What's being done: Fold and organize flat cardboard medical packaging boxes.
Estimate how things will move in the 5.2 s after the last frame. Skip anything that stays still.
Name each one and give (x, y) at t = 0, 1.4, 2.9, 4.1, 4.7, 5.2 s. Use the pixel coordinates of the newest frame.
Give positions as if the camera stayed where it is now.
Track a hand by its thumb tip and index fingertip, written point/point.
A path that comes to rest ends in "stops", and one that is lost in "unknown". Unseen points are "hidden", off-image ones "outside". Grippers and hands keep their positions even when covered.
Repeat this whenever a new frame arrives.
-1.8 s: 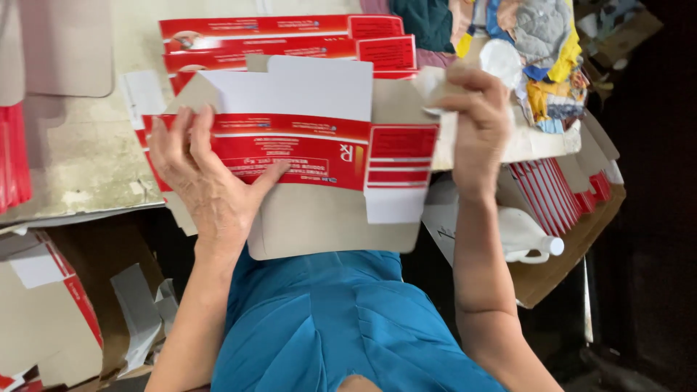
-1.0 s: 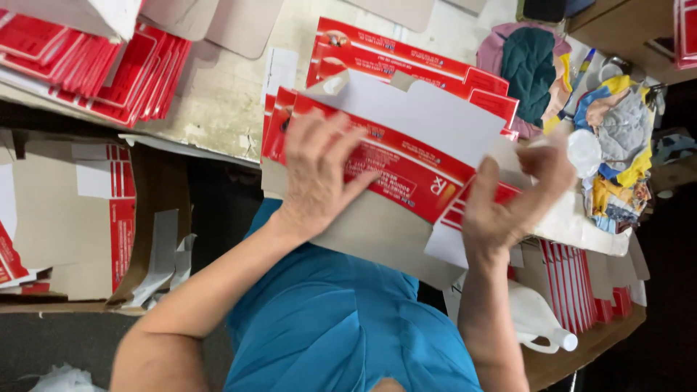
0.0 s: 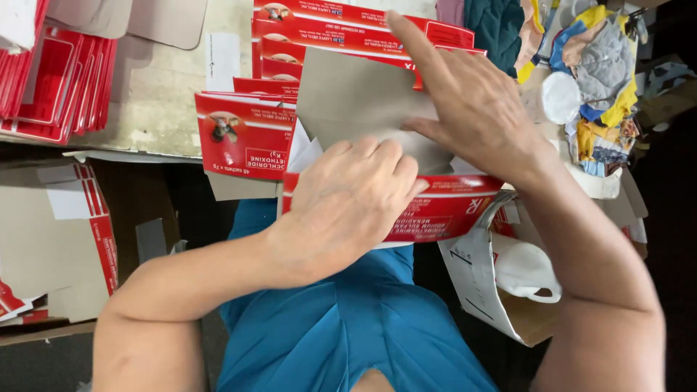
stack of folded red cartons: (316, 60) (337, 126) (374, 74) (319, 27) (334, 54) (299, 60)
red and white medicine carton: (387, 163) (325, 184) hidden hidden hidden hidden
left hand: (415, 190)/(391, 187) (322, 181)/(304, 61) (332, 128)/(300, 98) (221, 97)/outside (227, 128)/outside (211, 128)/(117, 39)
right hand: (407, 127)/(406, 15) (358, 162)/(354, 39) (426, 38)/outside (473, 94)/outside (466, 124)/(530, 38) (450, 105)/(468, 51)

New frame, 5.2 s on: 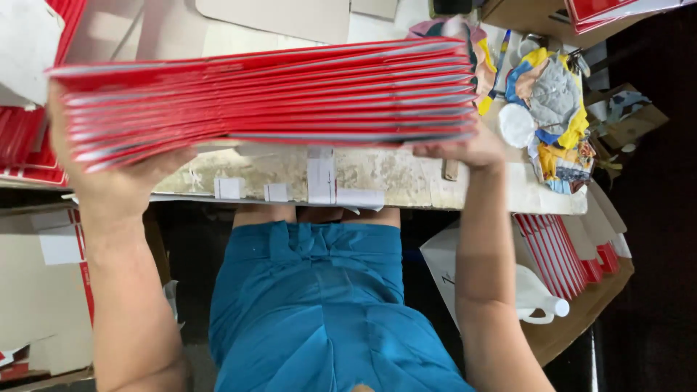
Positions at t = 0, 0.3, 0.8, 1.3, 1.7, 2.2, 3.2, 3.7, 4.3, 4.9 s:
stack of folded red cartons: (278, 98) (252, 103) (194, 126) (215, 116) (210, 118) (291, 109) (285, 150) (263, 159) (240, 127) (218, 99)
pink, green and yellow cloth pad: (455, 33) (478, 35) (256, 73) (311, 49) (217, 104) (119, 125) (129, 148) (272, 64) (365, 33) (365, 33)
left hand: (199, 160)/(116, 85) (193, 182)/(33, 119) (190, 211)/(88, 151) (203, 177)/(77, 140) (187, 172)/(66, 143) (171, 178)/(111, 150) (218, 217)/(109, 166) (209, 213)/(123, 177) (178, 183)/(78, 139) (188, 179)/(37, 78)
right hand: (422, 133)/(433, 86) (438, 63)/(452, 26) (311, 118)/(264, 53) (363, 109)/(311, 1) (255, 150)/(149, 77) (173, 214)/(10, 153) (206, 204)/(64, 156) (282, 122)/(203, 58) (418, 118)/outside (358, 126)/outside

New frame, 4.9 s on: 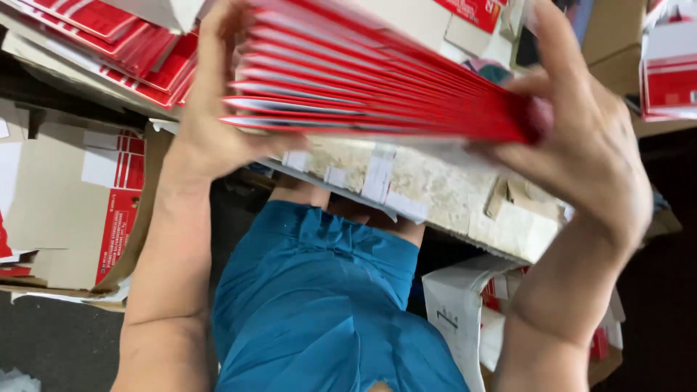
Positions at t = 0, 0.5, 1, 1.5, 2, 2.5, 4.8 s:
stack of folded red cartons: (376, 82) (401, 64) (397, 73) (393, 71) (399, 71) (430, 88) outside
cream block with red side: (158, 11) (158, 11) (158, 11) (158, 11) (158, 11) (158, 11) outside
left hand: (310, 140)/(247, 16) (319, 121)/(268, 31) (329, 136)/(286, 89) (347, 142)/outside (338, 134)/(275, 29) (412, 172)/outside outside
right hand: (466, 143)/(526, 15) (452, 146)/outside (457, 149)/(560, 3) (458, 149)/(566, 9) (460, 154)/(571, 13) (462, 157)/(569, 20) outside

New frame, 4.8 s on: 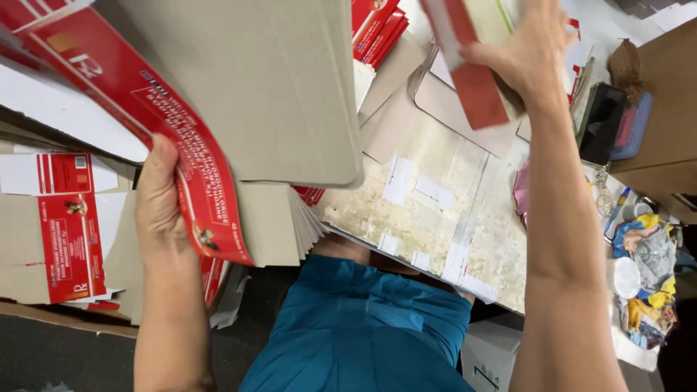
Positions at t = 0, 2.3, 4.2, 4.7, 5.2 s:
stack of folded red cartons: (212, 120) (316, 85) (254, 111) (290, 87) (290, 87)
cream block with red side: (479, 54) (521, 91) hidden (284, 50) (284, 50)
bundle of flat carton blanks: (68, 234) (68, 234) (68, 234) (69, 245) (84, 231)
left hand: (156, 138)/(173, 129) (226, 54)/(222, 45) (165, 104)/(142, 96) (115, 253)/(79, 267) (67, 254)/(27, 304)
right hand: (477, 67)/outside (481, 5)/(493, 17) unknown

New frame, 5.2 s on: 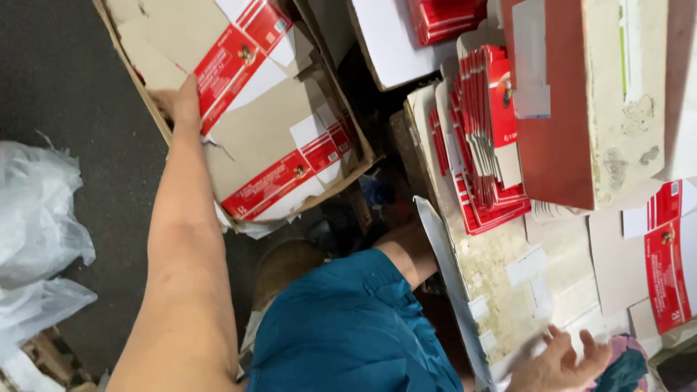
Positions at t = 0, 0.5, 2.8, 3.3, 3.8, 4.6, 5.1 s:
bundle of flat carton blanks: (223, 71) (238, 69) outside outside outside outside outside
left hand: (198, 78)/(143, 90) (197, 82)/(185, 79) (382, 86)/(384, 60) unknown
right hand: (560, 336)/(603, 341) (562, 360)/(597, 364) outside outside outside outside (622, 339)/outside

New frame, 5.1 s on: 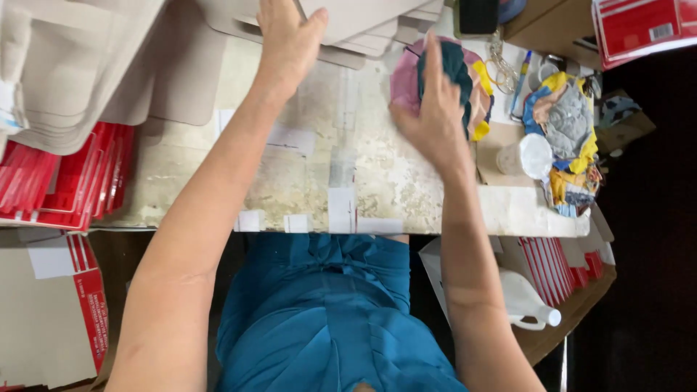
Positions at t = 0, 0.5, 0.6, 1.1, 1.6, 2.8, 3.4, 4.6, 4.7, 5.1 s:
red and white medicine carton: (348, 13) (330, 70) (326, 85) (382, 205) (340, 213) (344, 205) (337, 200) (335, 217) (336, 212) (334, 227)
right hand: (398, 105)/(442, 34) (449, 112)/(484, 94) (480, 119)/(491, 102) (486, 170)/(551, 136) (416, 210)/(451, 154) (540, 177)/(530, 156) (447, 157)/(441, 146) (380, 171)/(375, 148) (400, 178)/(431, 145) (380, 212)/(436, 137)

